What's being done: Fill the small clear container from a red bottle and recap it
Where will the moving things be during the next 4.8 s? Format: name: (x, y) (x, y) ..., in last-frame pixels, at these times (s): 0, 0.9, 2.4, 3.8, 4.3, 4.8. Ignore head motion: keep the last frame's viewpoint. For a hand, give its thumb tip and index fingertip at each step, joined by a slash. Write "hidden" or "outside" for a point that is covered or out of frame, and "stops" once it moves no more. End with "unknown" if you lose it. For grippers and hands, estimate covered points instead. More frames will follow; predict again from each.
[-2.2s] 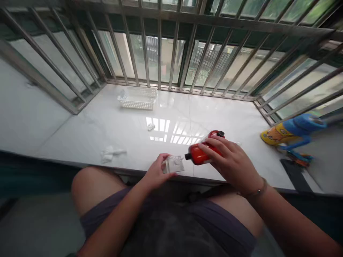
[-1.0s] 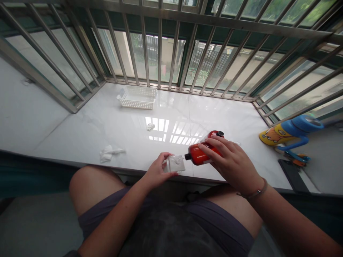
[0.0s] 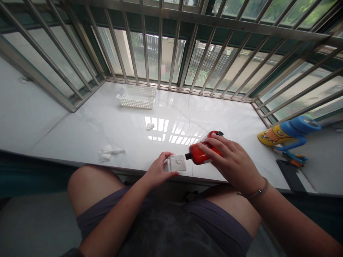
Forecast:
red bottle: (203, 153) (203, 154) (202, 154) (196, 158) (196, 152) (188, 145)
small clear square container: (176, 163) (176, 164) (177, 164) (175, 166) (155, 158) (152, 155)
left hand: (179, 175)/(173, 157) (179, 174)/(173, 156) (179, 175)/(174, 157) (178, 177)/(173, 158) (157, 168)/(151, 151) (155, 162)/(147, 149)
right hand: (214, 154)/(200, 146) (213, 154)/(199, 146) (213, 154)/(198, 148) (200, 164)/(199, 149) (190, 158)/(201, 145) (182, 150)/(191, 138)

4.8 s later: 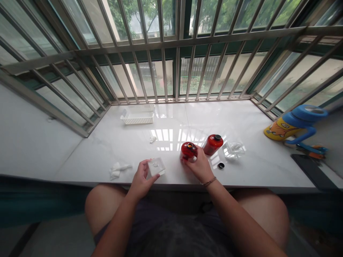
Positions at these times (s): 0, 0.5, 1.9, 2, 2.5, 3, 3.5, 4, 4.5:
red bottle: (188, 153) (185, 159) (185, 164) (185, 170) (176, 186) (176, 189) (176, 189) (176, 189) (178, 192)
black bottle cap: (221, 166) (221, 166) (205, 168) (204, 171) (190, 184) (187, 189) (187, 188) (188, 189) (188, 192)
left hand: (158, 173)/(151, 162) (157, 165)/(148, 157) (194, 173)/(185, 155) (192, 179)/(184, 159) (176, 189)/(179, 173) (174, 191)/(180, 176) (174, 192)/(180, 175) (175, 192)/(180, 176) (176, 194)/(182, 179)
right hand: (183, 159)/(191, 145) (188, 169)/(195, 153) (206, 173)/(206, 166) (205, 176)/(205, 167) (193, 189)/(188, 181) (187, 194)/(188, 191) (188, 201)/(191, 194) (188, 199)/(193, 197) (190, 196)/(186, 190)

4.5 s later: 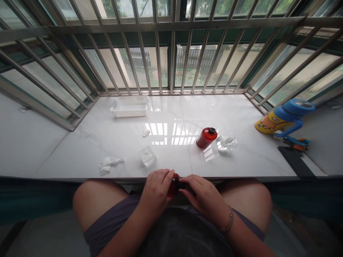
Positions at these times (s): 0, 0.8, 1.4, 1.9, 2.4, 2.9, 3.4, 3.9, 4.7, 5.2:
red bottle: (171, 185) (170, 180) (162, 172) stops
black bottle cap: (181, 185) (174, 180) (162, 172) (163, 172) (162, 171) (163, 169) stops
red bottle: (206, 138) (206, 138) (199, 132) (164, 124) (160, 121) stops
crinkled clear plastic packet: (227, 143) (227, 143) (227, 143) (227, 143) (227, 143) (226, 142) (205, 136) (176, 123) stops
black smartphone: (296, 162) (296, 162) (296, 162) (296, 162) (296, 162) (296, 162) (296, 162) (296, 162) (296, 162) (295, 154)
left hand: (169, 188)/(176, 172) (176, 186)/(168, 165) (169, 179)/(157, 161) (169, 179)/(157, 161) (170, 178)/(157, 161) (170, 177)/(158, 160) stops
right hand: (184, 189)/(180, 183) (203, 150)/(204, 144) (203, 126)/(205, 121) (165, 116)/(163, 111) (185, 124)/(185, 120) (228, 138)/(232, 134) (210, 128)/(209, 125) (180, 118)/(179, 115) (296, 163)/(302, 165) (286, 161)/(301, 160)

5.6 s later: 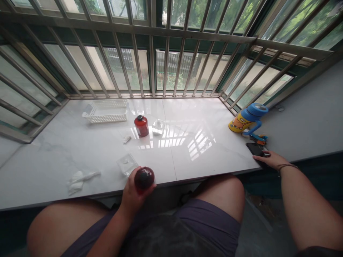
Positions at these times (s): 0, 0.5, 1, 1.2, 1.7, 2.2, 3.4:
red bottle: (144, 180) (144, 180) (144, 180) (144, 181) (144, 180) (145, 180) (186, 129)
black bottle cap: (145, 176) (145, 176) (145, 177) (145, 177) (145, 177) (146, 176) (190, 122)
left hand: (152, 184)/(138, 168) (152, 184)/(138, 168) (152, 184)/(138, 168) (152, 184)/(138, 168) (152, 184)/(138, 168) (153, 183)/(139, 168) (96, 201)/(96, 194)

